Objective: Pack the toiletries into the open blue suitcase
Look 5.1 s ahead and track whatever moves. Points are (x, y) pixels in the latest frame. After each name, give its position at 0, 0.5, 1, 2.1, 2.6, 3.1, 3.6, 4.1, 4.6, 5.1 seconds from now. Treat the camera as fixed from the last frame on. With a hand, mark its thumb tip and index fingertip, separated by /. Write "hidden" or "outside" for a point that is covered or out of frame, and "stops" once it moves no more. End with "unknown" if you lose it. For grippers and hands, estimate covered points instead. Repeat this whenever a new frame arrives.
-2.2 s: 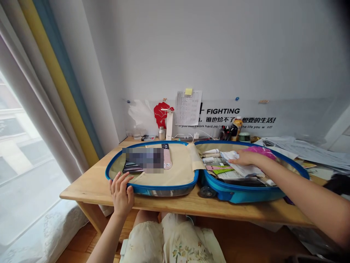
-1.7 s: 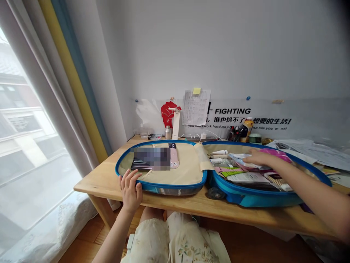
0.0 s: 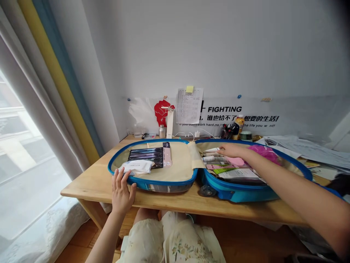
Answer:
round pink puff: (235, 160) (231, 157) hidden (152, 156) stops
magenta bath loofah: (265, 153) (265, 153) (265, 153) (265, 153) (257, 158) (246, 135) (134, 141) (122, 154) stops
right hand: (214, 153)/(217, 151) (222, 157)/(225, 156) unknown

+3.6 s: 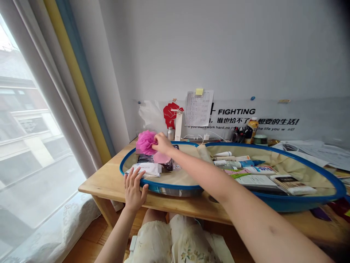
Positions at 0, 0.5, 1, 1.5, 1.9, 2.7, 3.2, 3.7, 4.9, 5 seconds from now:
magenta bath loofah: (147, 142) (135, 155) stops
slim green and pink packet: (239, 175) (239, 175) (239, 175) (232, 175) (232, 169) (175, 172) (173, 174) stops
slim green and pink packet: hidden hidden (226, 172) (226, 172) (226, 172) (226, 172) (226, 172) (226, 172) (180, 169) (176, 170)
right hand: (151, 145)/(153, 142) (143, 158)/(136, 149) (225, 160)/(224, 161) (241, 179)/(239, 175) (236, 173)/(242, 171) (179, 173)/(174, 168) (201, 150)/(201, 149) (239, 175)/(238, 169) (184, 164)/(184, 166) (177, 167)/(178, 168)

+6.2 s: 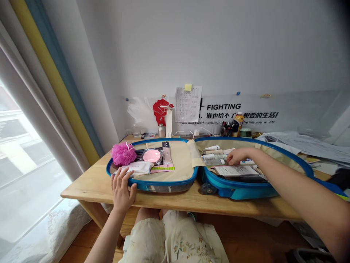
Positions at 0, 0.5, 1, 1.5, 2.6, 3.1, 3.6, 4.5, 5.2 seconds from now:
slim green and pink packet: hidden (223, 165) (201, 159) (178, 153) (164, 168) stops
long white carton: (235, 170) (235, 170) (235, 170) (235, 170) (234, 171) (233, 170) (239, 161) (145, 141) (146, 144)

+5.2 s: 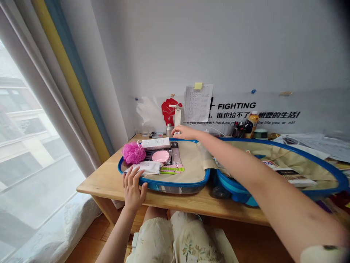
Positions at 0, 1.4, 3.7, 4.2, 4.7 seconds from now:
black cylindrical bottle: hidden (248, 147) (146, 173) stops
cotton swab pack and blue-white box: (294, 178) (294, 178) (286, 179) (279, 177) (257, 144)
right hand: (174, 137)/(171, 136) (254, 155)/(247, 143) (275, 174)/(277, 167) (275, 179)/(269, 162) (253, 151)/(252, 129)

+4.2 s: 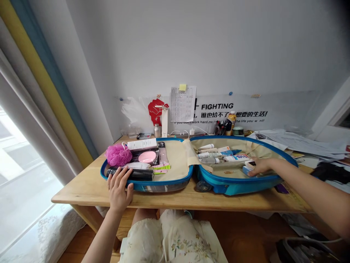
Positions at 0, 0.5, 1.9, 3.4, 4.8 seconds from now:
cotton swab pack and blue-white box: (252, 167) (232, 139) (160, 160) stops
right hand: (248, 170)/(243, 155) (229, 146)/(228, 127) (162, 177)/(161, 166) unknown

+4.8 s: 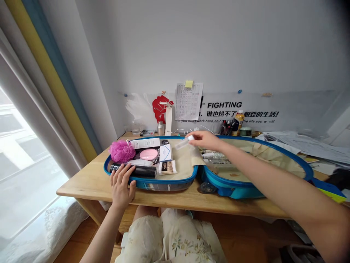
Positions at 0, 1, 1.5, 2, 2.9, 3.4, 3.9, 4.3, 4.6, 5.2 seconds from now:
small clear bottle with white cap: (184, 142) (152, 164) stops
white toothpaste tube: (246, 160) (246, 160) (246, 160) (238, 158) (245, 136) (151, 149) (143, 160) stops
right hand: (188, 143)/(185, 139) (188, 141)/(185, 142) (239, 160)/(230, 161) (235, 165)/(227, 160) (245, 136)/(242, 129) (161, 147)/(161, 140) (156, 157)/(154, 154) (208, 135)/(207, 136) (216, 151)/(215, 149) (211, 157)/(211, 156)

